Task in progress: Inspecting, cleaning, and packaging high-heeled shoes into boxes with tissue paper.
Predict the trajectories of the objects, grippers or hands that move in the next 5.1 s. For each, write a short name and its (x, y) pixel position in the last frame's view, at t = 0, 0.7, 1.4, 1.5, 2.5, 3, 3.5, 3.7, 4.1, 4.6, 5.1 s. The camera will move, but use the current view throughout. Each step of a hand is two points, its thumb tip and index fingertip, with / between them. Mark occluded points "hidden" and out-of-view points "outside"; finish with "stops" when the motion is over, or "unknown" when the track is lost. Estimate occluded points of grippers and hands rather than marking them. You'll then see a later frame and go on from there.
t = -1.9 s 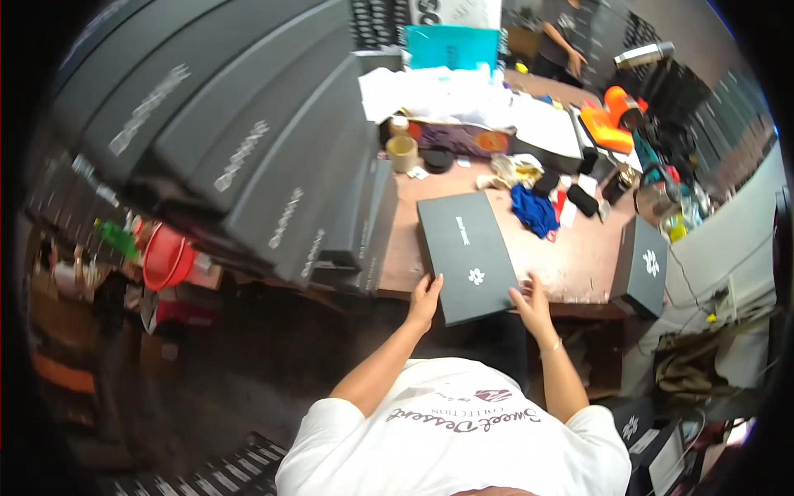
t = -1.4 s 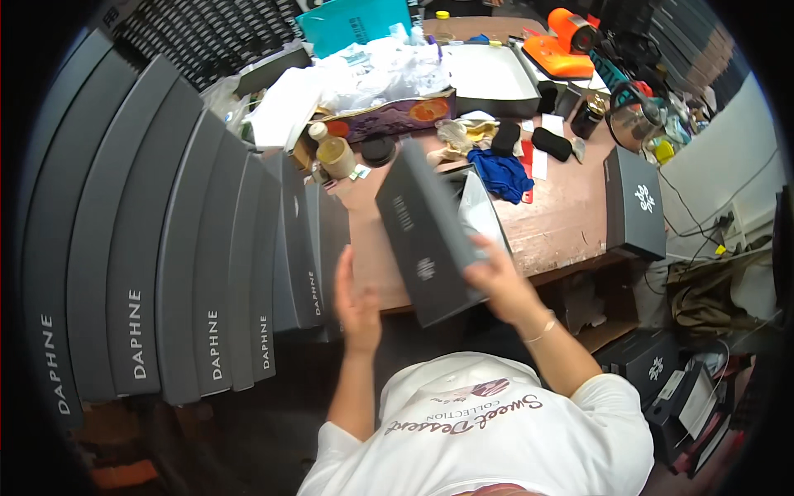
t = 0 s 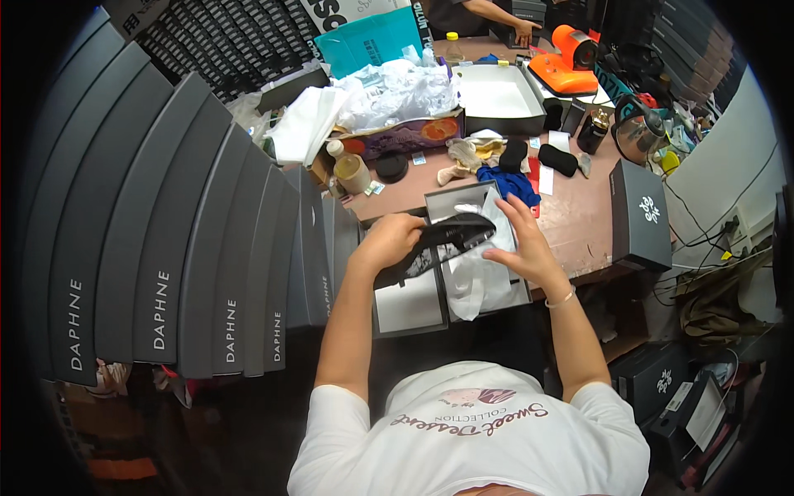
black pointed high-heeled shoe: (434, 246) (414, 271) (390, 257) stops
black pointed high-heeled shoe: hidden hidden (485, 247) (485, 247) (485, 240) (554, 207) (545, 190) stops
crumpled white tissue sheet: (474, 275) (474, 275) (472, 285) (490, 282) (383, 221) (372, 182) (379, 198) stops
translucent white foam wrapping sheet: (499, 229) (499, 229) (499, 229) (499, 229) (499, 229) (499, 229) (499, 244) (483, 241) (485, 230) (529, 253) (531, 249)
flat white shoe insert: hidden hidden hidden hidden hidden hidden hidden hidden hidden (487, 270) (493, 255)
left hand: (418, 232)/(422, 227) (437, 288)/(419, 264) (464, 297)/(454, 277) (448, 271)/(446, 266) (387, 248)/(385, 231) (398, 211)/(382, 187) (452, 246)/(461, 232) (415, 241)/(416, 227) (470, 263)/(470, 243) (480, 265)/(475, 232) (475, 288)/(470, 273)
right hand: (487, 250)/(502, 199) (460, 323)/(454, 303) (501, 291)/(493, 276) (528, 274)/(526, 265) (492, 257)/(506, 250) (548, 220)/(556, 209) (542, 233)/(537, 231) (556, 229)/(550, 224) (475, 270)/(488, 221) (604, 258)/(621, 231) (495, 288)/(489, 275)

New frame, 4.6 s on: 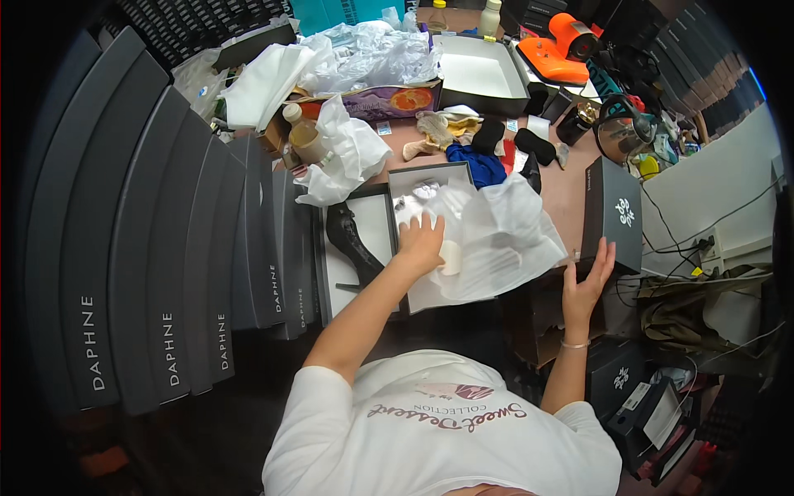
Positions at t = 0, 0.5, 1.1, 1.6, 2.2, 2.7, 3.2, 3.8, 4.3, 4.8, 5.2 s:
dark grey shoebox base with white interior: (443, 236) (443, 236) (443, 236) (443, 236) (443, 236) (443, 236) (443, 236) (443, 236) (477, 224) (451, 255) (450, 247)
black pointed high-heeled shoe: (531, 177) (531, 177) (531, 177) (531, 177) (531, 177) (531, 177) (531, 177) (531, 177) (531, 177) (531, 177) (541, 191)
crumpled white tissue sheet: hidden (403, 137) (437, 135) stops
translucent white foam wrapping sheet: (496, 242) (498, 237) (475, 243) (481, 229) (478, 227) (439, 233) (436, 245) (437, 240) (474, 223) (447, 248) (470, 244)
flat white shoe insert: (450, 257) (459, 243) (473, 220) hidden hidden (500, 211) (422, 261) (433, 255) (469, 242) (443, 267) hidden
small crumpled paper ball: (426, 192) (426, 192) (426, 192) (429, 198) (476, 194) (523, 191) (424, 235) (447, 242) (482, 211) (448, 258) (451, 268)
left hand: (444, 250)/(441, 215) (436, 272)/(431, 256) (429, 267)/(431, 264) (449, 309)/(446, 300) (450, 301)/(445, 293) (365, 244)/(356, 245) (360, 273)/(352, 270) (405, 253)/(380, 253) (419, 217)/(414, 199) (422, 257)/(393, 237) (460, 271)/(461, 251)
right hand: (579, 259)/(601, 235) (457, 274)/(452, 260) (480, 211)/(475, 203) (430, 207)/(433, 195) (411, 229)/(414, 202) (509, 196)/(514, 186) (419, 254)/(430, 228) (439, 259)/(450, 229) (528, 226)/(532, 221) (485, 244)/(490, 239) (539, 195)/(540, 206)

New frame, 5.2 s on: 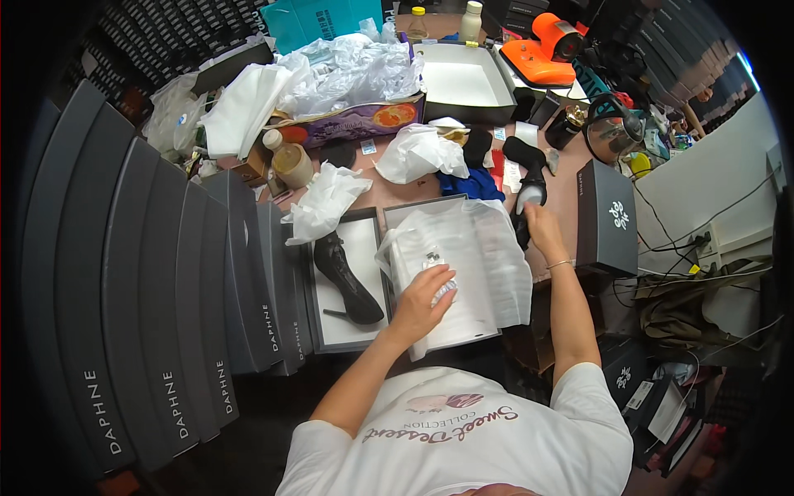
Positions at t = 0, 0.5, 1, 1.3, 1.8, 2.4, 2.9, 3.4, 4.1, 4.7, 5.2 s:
black pointed high-heeled shoe: (344, 278) (344, 278) (344, 278) (344, 278) (344, 278) (344, 278) (344, 278) (344, 278) (345, 274) (357, 303) (370, 312)
black pointed high-heeled shoe: (530, 202) (430, 336) (417, 363) (426, 353) (376, 287) (368, 264) (357, 264) (401, 313) (536, 230) (523, 221) (523, 221)
flat white shoe insert: hidden hidden hidden hidden (438, 284) (438, 284) (438, 284) (438, 284) (438, 284) (442, 269) (410, 278)
small white tissue wad: hidden hidden hidden hidden hidden (368, 53) (384, 196) (393, 278) hidden hidden hidden
left hand: (452, 292)/(452, 272) (389, 273)/(438, 269) (399, 325)/(400, 311) (427, 330)/(423, 311) (375, 286)/(390, 281) (371, 288)/(387, 279) (360, 268)/(382, 266) (393, 307)/(396, 291) (349, 271)/(313, 262) (330, 302)/(364, 293) (337, 306)/(370, 296)
right hand: (528, 203)/(529, 214) (449, 322)/(454, 299) (413, 309)/(413, 305) (418, 285)/(405, 260) (386, 194)/(373, 148) (362, 58)/(368, 47) (381, 208)/(386, 187) (400, 284)/(400, 267) (522, 187)/(521, 158) (443, 271)/(442, 264) (428, 283)/(431, 281)

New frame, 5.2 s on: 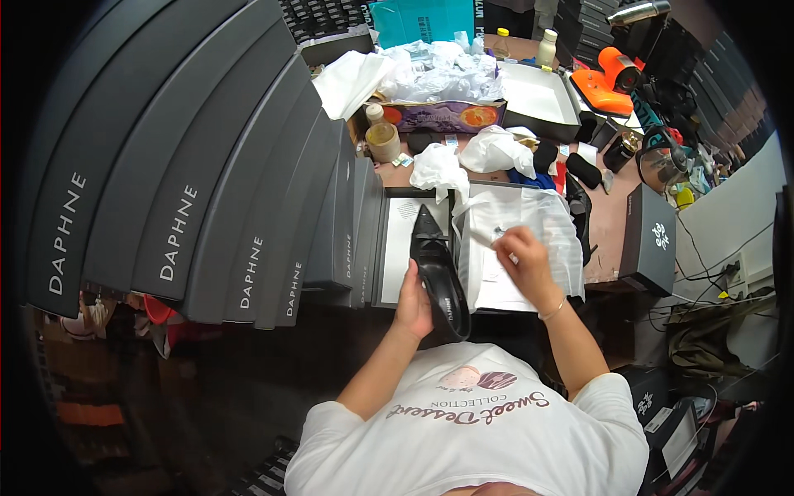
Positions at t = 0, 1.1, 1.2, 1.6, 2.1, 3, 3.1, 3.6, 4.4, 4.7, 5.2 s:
black pointed high-heeled shoe: (438, 273) (413, 262) (413, 260) (408, 254) stops
flat white shoe insert: (485, 239) (414, 254) (413, 254) (412, 244) (411, 228) stops
bunch of crumpled white stuffing tissue: hidden (484, 88) (484, 88) (484, 88) (471, 84) (471, 69) (478, 74) (500, 84) stops
left hand: (411, 259)/(440, 260) (416, 257)/(411, 263) (409, 258)/(390, 258) (428, 133)/(416, 114) (421, 102)/(416, 84) (450, 74)/(451, 77) (438, 78)/(441, 80) (426, 125)/(416, 117) (438, 99)/(430, 87) (412, 99)/(408, 84) (408, 85)/(401, 71)
right hand: (498, 250)/(501, 248) (458, 100)/(451, 89) (448, 76)/(442, 65) (433, 105)/(426, 98) (471, 81)/(465, 86) (464, 87)/(468, 81) (474, 84)/(477, 78) (498, 87)/(493, 86) stops

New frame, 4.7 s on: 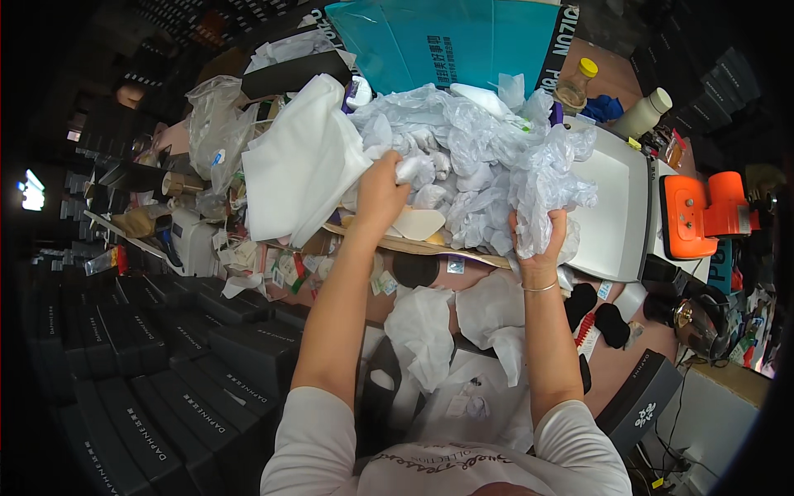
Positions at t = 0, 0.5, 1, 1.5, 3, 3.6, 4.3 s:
bunch of crumpled white stuffing tissue: (550, 181) (547, 180) (579, 180) (571, 170) (520, 173) (520, 173) hidden
large bundle of white tissue paper: hidden hidden (370, 174) (370, 174) (354, 165) (353, 212) (501, 127)
left hand: (404, 185)/(400, 155) (392, 186)/(383, 150) (478, 236)/(482, 195) (474, 170)/(466, 167) (474, 232)/(470, 229) (481, 234)/(476, 231) (489, 232)/(477, 227)
right hand: (551, 205)/(534, 189) (547, 203)/(532, 185) (570, 202)/(569, 181) (562, 200)/(574, 175) (351, 202)/(348, 157) (383, 218)/(375, 201) (476, 147)/(473, 139)

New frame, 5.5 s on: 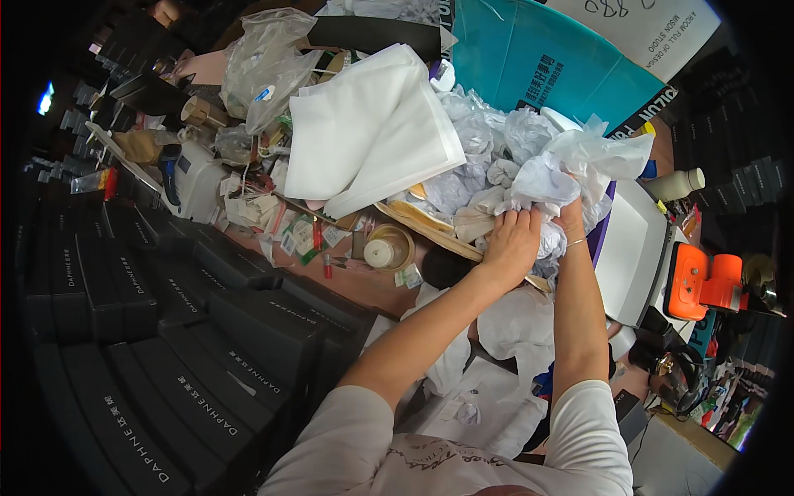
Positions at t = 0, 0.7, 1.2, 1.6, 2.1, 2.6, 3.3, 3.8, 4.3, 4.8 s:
large bundle of white tissue paper: (573, 167) (587, 166) (580, 172) (567, 172) (563, 171) (554, 168) (556, 169) (543, 162) (485, 202) (470, 205)
stack of folded white sheets: (368, 131) (368, 131) (368, 131) (368, 131) (368, 131) (354, 113) (378, 124) stops
left hand: (527, 235)/(532, 211) (472, 182)/(472, 161) (494, 255)/(495, 212) (514, 195)/(501, 176) (501, 218)/(493, 195) (406, 159)/(395, 139) (458, 226)/(453, 214) (469, 215)/(462, 195) (479, 238)/(452, 205) (458, 231)/(452, 205)
right hand: (562, 173)/(550, 166) (566, 176)/(549, 167) (564, 175)/(547, 166) (559, 173)/(543, 165) (543, 175)/(534, 164) (539, 173)/(530, 162) (542, 173)/(531, 164) (527, 181)/(524, 173) (505, 198)/(510, 181) (457, 230)/(456, 211)

